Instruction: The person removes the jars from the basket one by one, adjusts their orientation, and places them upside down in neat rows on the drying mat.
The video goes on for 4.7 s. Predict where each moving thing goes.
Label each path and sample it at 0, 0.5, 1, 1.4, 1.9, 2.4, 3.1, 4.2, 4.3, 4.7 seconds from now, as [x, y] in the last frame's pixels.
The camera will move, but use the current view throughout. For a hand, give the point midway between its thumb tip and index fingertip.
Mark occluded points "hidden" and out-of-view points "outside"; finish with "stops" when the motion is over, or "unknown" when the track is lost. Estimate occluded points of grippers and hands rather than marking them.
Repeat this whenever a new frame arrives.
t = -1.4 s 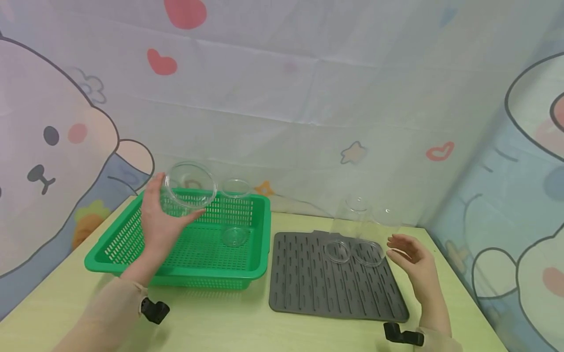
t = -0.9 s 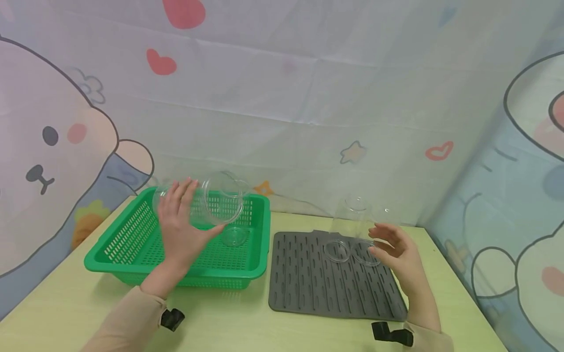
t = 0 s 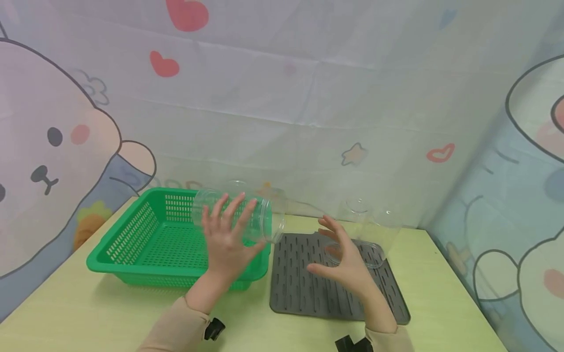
wide clear plastic jar: [239, 215] [262, 222] [275, 228] [285, 227] [293, 226] [288, 227] [286, 225] [285, 224] [285, 223] [295, 225]
left hand: [262, 217] [285, 231] [296, 240] [296, 245] [241, 208] [251, 209] [252, 210] [256, 204] [259, 203] [282, 204]
right hand: [312, 235] [304, 234] [304, 233] [315, 230] [322, 229] [316, 230] [315, 229] [321, 230] [323, 229] [336, 225]

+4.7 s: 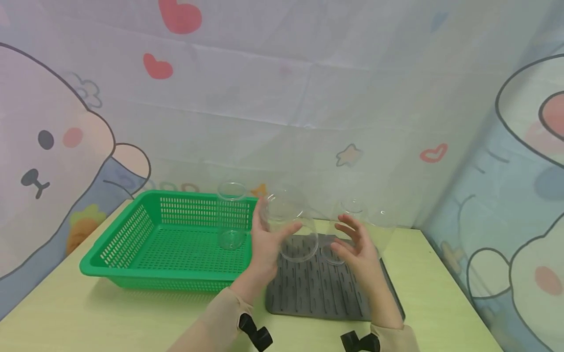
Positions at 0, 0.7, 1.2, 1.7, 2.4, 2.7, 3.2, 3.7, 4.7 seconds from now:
wide clear plastic jar: [290, 226] [299, 232] stops
left hand: [278, 206] [296, 215] [299, 216] [299, 214] [295, 212] [295, 209] [268, 187] [228, 178] [232, 199]
right hand: [331, 225] [338, 227] [343, 231] [343, 232] [343, 232] [343, 232] [346, 233] [346, 233] [349, 238]

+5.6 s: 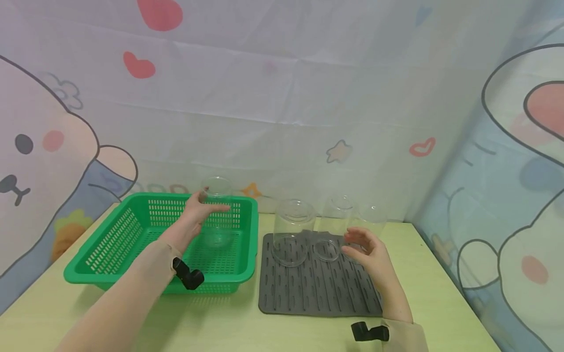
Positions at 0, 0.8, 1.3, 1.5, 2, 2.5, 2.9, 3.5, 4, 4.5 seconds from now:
tall narrow clear plastic jar: [218, 212] [219, 196] [232, 210] [236, 215] [249, 224] [262, 232] [266, 234] [276, 233] [287, 225] [288, 223]
left hand: [220, 194] [227, 187] [247, 202] [255, 207] [272, 219] [286, 231] [289, 234] [302, 242] [251, 207] [228, 203]
right hand: [339, 235] [333, 229] [328, 226] [323, 226] [309, 228] [303, 231] [302, 234] [310, 232] [321, 228] [324, 226]

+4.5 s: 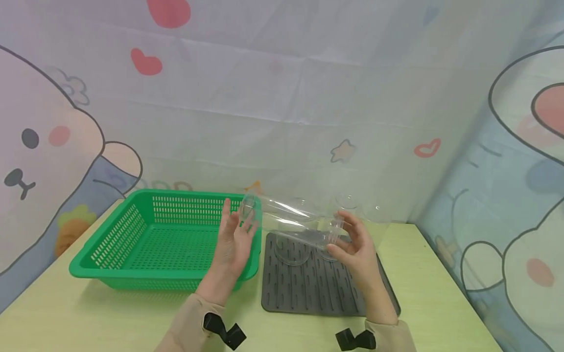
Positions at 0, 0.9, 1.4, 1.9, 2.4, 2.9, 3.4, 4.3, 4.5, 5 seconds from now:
tall narrow clear plastic jar: [292, 222] [288, 223] [288, 223] [293, 226] [312, 226] [328, 228] [347, 237] [368, 258] [372, 262] [378, 265]
left hand: [233, 201] [246, 204] [251, 205] [255, 206] [276, 199] [302, 200] [333, 212] [359, 232] [366, 237] [373, 239]
right hand: [327, 225] [321, 227] [322, 227] [327, 229] [342, 232] [354, 239] [371, 251] [376, 259] stops

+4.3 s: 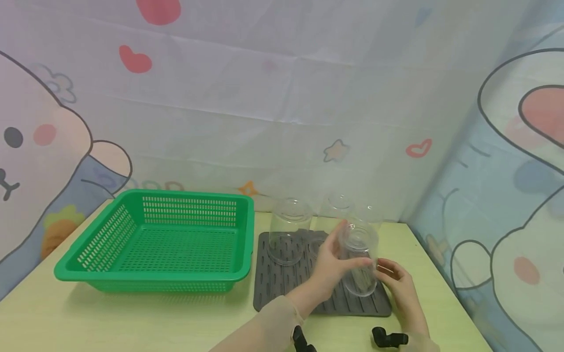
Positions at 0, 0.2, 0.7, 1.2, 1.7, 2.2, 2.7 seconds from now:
tall narrow clear plastic jar: [360, 258] [364, 261] [370, 265] [375, 264] stops
left hand: [352, 232] [358, 236] [365, 238] [373, 237] [377, 237] [376, 236] [364, 228]
right hand: [369, 258] [368, 259] [370, 259] [371, 259] [371, 261] [372, 260] [405, 238]

